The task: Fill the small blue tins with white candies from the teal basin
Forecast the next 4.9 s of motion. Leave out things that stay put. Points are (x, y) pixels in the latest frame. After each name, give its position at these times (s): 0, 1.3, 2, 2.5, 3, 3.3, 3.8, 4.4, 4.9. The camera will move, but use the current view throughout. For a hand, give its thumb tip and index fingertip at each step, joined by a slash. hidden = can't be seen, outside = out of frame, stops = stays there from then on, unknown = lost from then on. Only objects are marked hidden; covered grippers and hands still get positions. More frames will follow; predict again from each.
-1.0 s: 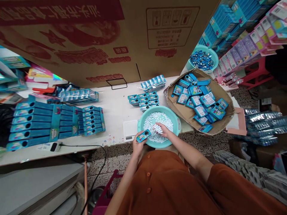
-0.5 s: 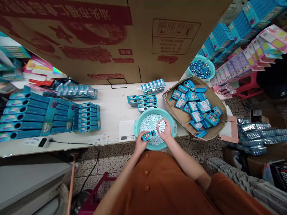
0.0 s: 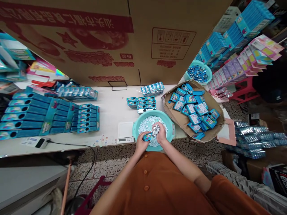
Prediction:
small blue tin: (148, 137) (151, 135) (151, 134) (151, 135) (151, 134) (150, 136) (144, 134) (142, 136) (143, 138)
left hand: (149, 141)/(151, 133) (152, 139)/(152, 131) (153, 137)/(152, 130) (153, 137)/(153, 130) (152, 138)/(151, 130) (152, 138)/(150, 131) (148, 137)/(143, 131) (144, 139)/(139, 132) (146, 141)/(143, 135)
right hand: (158, 123)/(156, 127) (160, 123)/(157, 129) (160, 122)/(155, 129) (163, 123)/(156, 127) (157, 129)/(156, 126) (152, 134)/(151, 131) (157, 129)/(157, 129) (151, 140)/(154, 140) (157, 126)/(156, 131)

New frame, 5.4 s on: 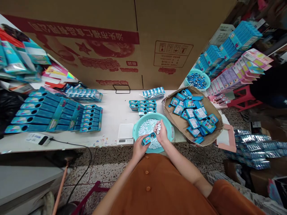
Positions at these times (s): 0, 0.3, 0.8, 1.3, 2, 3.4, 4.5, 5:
small blue tin: (149, 139) (151, 139) (155, 140) (128, 125) (130, 114) (134, 110) stops
small blue tin: hidden hidden hidden hidden hidden hidden (167, 116) (155, 126)
handful of white candies: (158, 128) (157, 129) (162, 130) (161, 135) (154, 143) hidden hidden hidden
left hand: (150, 142)/(149, 135) (152, 142)/(151, 135) (158, 144)/(154, 138) (130, 126)/(127, 122) (130, 115)/(130, 112) (161, 112)/(161, 107) (167, 117)/(165, 110) unknown
right hand: (162, 120)/(158, 124) (161, 122)/(157, 127) (165, 120)/(163, 126) (162, 128)/(162, 131) (155, 137)/(154, 138) (153, 139)/(152, 137) unknown

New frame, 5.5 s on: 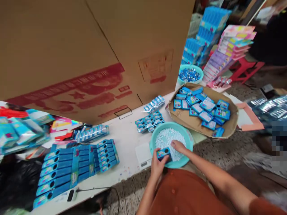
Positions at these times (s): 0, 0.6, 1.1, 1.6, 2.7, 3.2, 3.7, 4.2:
small blue tin: (164, 154) (156, 157) (159, 158) (158, 153) (170, 152) stops
left hand: (167, 155)/(160, 149) (155, 153)/(152, 153) (157, 154)/(155, 153) (161, 155)/(154, 151) (173, 154)/(170, 147) (174, 154)/(170, 147) stops

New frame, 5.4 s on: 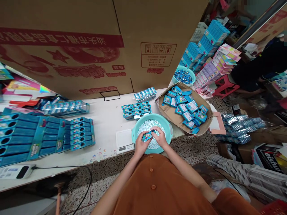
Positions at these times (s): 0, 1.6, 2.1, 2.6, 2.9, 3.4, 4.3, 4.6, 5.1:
small blue tin: (148, 136) (135, 141) (140, 141) (148, 139) (146, 139) stops
handful of white candies: hidden hidden (155, 133) (158, 131) (154, 133) (154, 133) (163, 132) (163, 133) (164, 136)
left hand: (151, 138)/(149, 132) (138, 142)/(133, 138) (144, 142)/(139, 137) (151, 142)/(149, 135) (150, 142)/(148, 135) (151, 140)/(148, 134) (150, 137)/(149, 128) (150, 118)/(149, 110) (147, 140)/(146, 134)
right hand: (153, 132)/(151, 130) (144, 140)/(148, 142) (154, 128)/(152, 132) (162, 122)/(160, 128) (157, 123)/(155, 128) (156, 124)/(154, 130) (165, 125)/(165, 129) unknown

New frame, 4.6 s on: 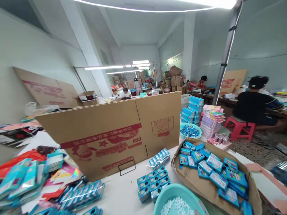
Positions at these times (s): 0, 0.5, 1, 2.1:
small blue tin: outside outside outside (144, 209)
left hand: (171, 193)/(167, 179) outside outside (145, 211)/(142, 204)

